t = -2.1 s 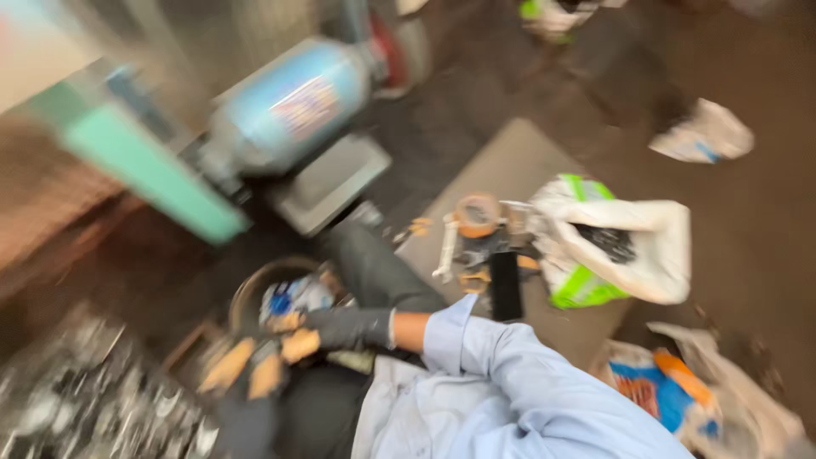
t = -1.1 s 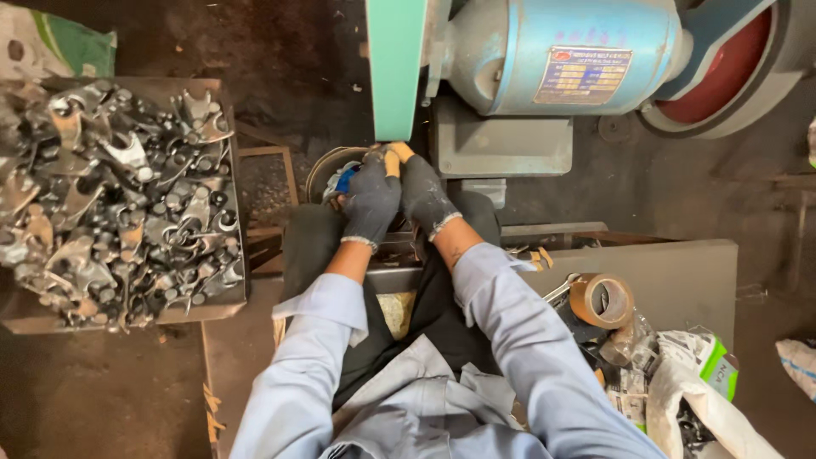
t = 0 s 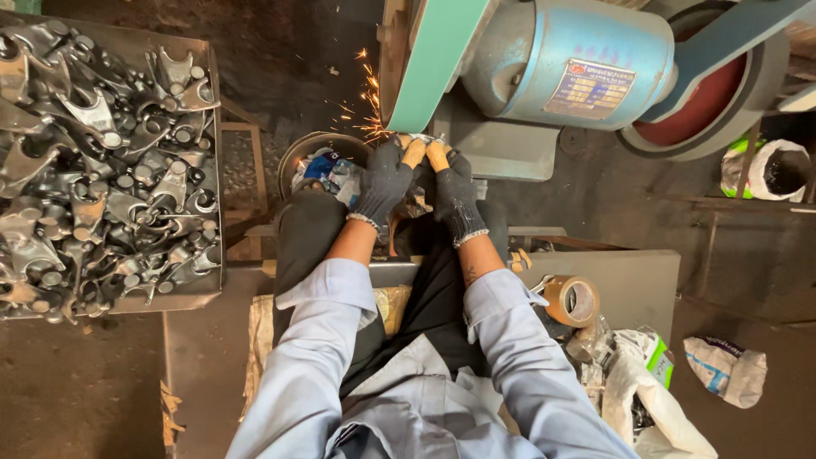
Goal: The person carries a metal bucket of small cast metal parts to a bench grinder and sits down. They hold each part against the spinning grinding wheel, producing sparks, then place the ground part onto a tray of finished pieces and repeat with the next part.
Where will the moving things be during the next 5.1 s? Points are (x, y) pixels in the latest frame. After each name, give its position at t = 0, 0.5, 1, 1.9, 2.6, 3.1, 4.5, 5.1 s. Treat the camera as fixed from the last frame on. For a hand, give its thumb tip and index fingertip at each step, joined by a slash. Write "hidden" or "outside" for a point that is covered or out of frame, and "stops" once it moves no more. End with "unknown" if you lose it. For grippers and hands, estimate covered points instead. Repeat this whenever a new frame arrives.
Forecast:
cast metal shift fork: (421, 139) (412, 194) (409, 164) (402, 149) (395, 140) (407, 152) (413, 139) (403, 186)
left hand: (423, 142)/(424, 140) (403, 225)/(393, 208) (396, 189)/(396, 174) (386, 174)/(389, 156) (390, 161)/(383, 151) (397, 167)/(396, 152) (408, 149)/(410, 139) (399, 204)/(393, 177)
right hand: (434, 147)/(425, 145) (412, 194)/(424, 170) (405, 177)/(398, 159) (401, 158)/(395, 150) (397, 148)/(394, 147) (401, 168)/(401, 149) (421, 148)/(411, 149) (405, 204)/(417, 180)

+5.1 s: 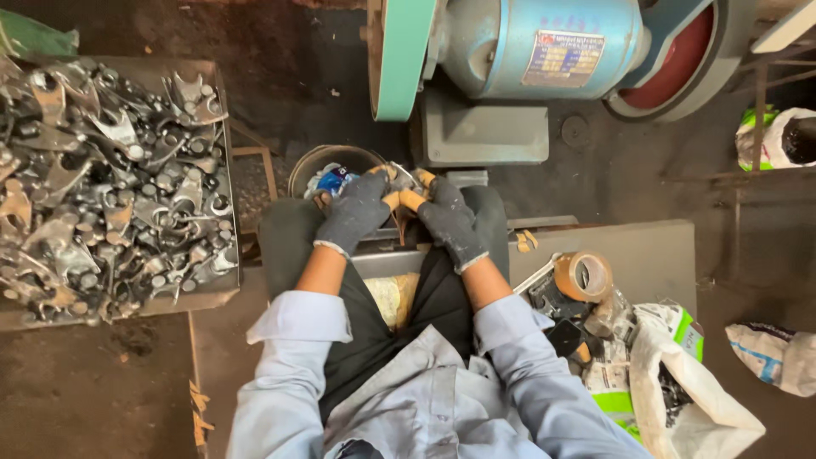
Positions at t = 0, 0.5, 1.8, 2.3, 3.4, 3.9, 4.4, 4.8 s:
cast metal shift fork: (402, 177) (398, 131) (410, 170) (398, 147) (392, 138) (405, 168) (392, 143) (418, 128)
left hand: (399, 194)/(392, 170) (398, 143)/(405, 145) (414, 200)/(411, 173) (402, 167)/(410, 156) (397, 147)/(406, 148) (414, 202)/(417, 167) (387, 141)/(384, 138) (424, 144)/(424, 145)
right hand: (404, 193)/(414, 172) (407, 145)/(401, 138) (409, 190)/(405, 162) (393, 169)/(389, 149) (391, 176)/(385, 152) (403, 191)/(395, 169) (399, 140)/(395, 143) (430, 123)/(423, 122)

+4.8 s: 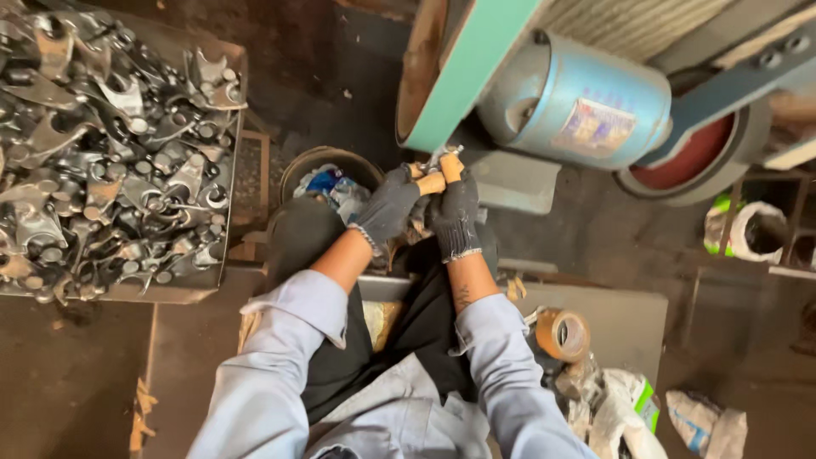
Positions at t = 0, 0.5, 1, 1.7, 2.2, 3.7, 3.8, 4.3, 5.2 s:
cast metal shift fork: hidden hidden hidden (394, 228) (397, 165) (422, 199) (425, 190) (415, 192) (408, 162)
left hand: (439, 177)/(438, 177) (379, 179)/(366, 152) (241, 152)/(219, 133) (397, 240)/(395, 237) (398, 182)/(390, 170) (408, 221)/(408, 206) (409, 212)/(413, 208) (407, 211)/(405, 196) (394, 182)/(395, 171)
right hand: (449, 157)/(441, 154) (439, 178)/(436, 170) (346, 258)/(347, 238) (421, 231)/(412, 207) (408, 168)/(398, 160) (422, 206)/(442, 181) (425, 197)/(441, 175) (419, 197)/(412, 188) (409, 164)/(402, 164)

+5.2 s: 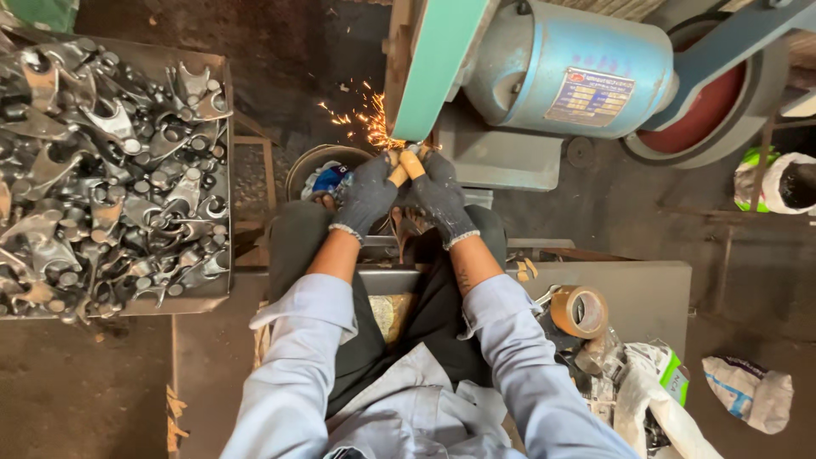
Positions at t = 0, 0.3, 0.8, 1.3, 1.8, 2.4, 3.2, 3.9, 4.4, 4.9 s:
cast metal shift fork: (405, 150) (396, 149) (417, 154) (392, 147) (411, 147) (420, 151) (408, 159) (409, 195) (418, 212) (405, 153)
left hand: (394, 172)/(394, 161) (394, 166)/(384, 157) (406, 177)/(414, 172) (392, 155)/(392, 150) (411, 154)/(410, 146) (424, 159)/(422, 154) (412, 156)/(424, 163) (416, 235)/(394, 181) (430, 249)/(431, 197) (408, 159)/(419, 158)
right hand: (405, 153)/(400, 153) (408, 145)/(384, 143) (410, 160)/(405, 156) (403, 154)/(395, 155) (422, 154)/(412, 156) (433, 164)/(428, 166) (393, 206)/(398, 177) (407, 219)/(412, 192) (423, 223)/(407, 213) (392, 195)/(389, 176)

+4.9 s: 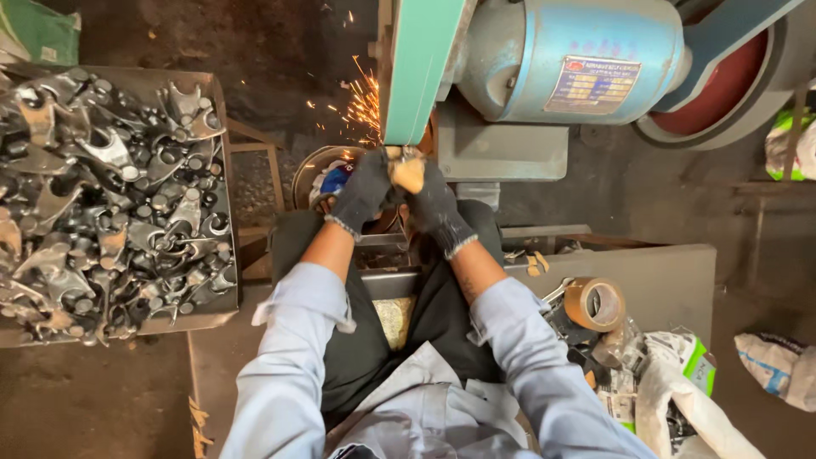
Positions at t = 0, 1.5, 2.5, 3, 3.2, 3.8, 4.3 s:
cast metal shift fork: (404, 153) (431, 133) hidden hidden hidden hidden hidden
cast metal shift fork: (207, 125) (207, 125) (207, 125) (207, 125) (207, 125) (207, 125) (185, 89)
left hand: (408, 159)/(419, 157) (434, 141)/(441, 151) (432, 289)/(433, 279) (383, 328)/(378, 323) (392, 341)/(390, 329) (442, 418)/(445, 376) (217, 119)/(213, 105)
right hand: (395, 196)/(390, 177) (440, 117)/(429, 124) (420, 351)/(407, 314) (397, 423)/(388, 293) (395, 423)/(364, 351) (416, 347)/(384, 328) (369, 272)/(376, 258)

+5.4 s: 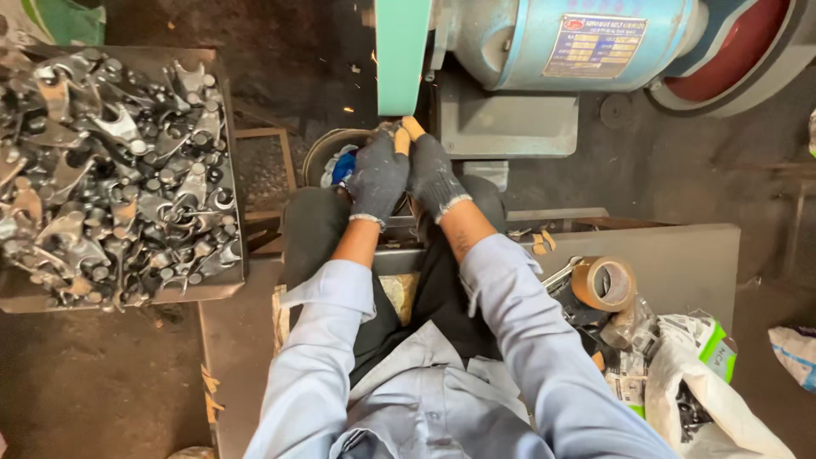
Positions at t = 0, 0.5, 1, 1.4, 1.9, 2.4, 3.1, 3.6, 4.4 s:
cast metal shift fork: (391, 126) (416, 124) (425, 126) (418, 142) (399, 124) (412, 137) (403, 121) (417, 120) (413, 155)
left hand: (403, 139)/(393, 132) (414, 129)/(409, 133) (434, 136)/(436, 128) (411, 168)/(406, 149) (401, 140)/(395, 132) (408, 151)/(410, 141) (403, 122)/(401, 113) (421, 121)/(422, 112) (421, 179)/(424, 146)
right hand: (402, 112)/(383, 118) (423, 120)/(416, 124) (446, 129)/(453, 105) (412, 149)/(413, 135) (404, 120)/(394, 127) (414, 141)/(411, 127) (413, 120)/(406, 122) (430, 120)/(422, 125) (422, 165)/(415, 148)

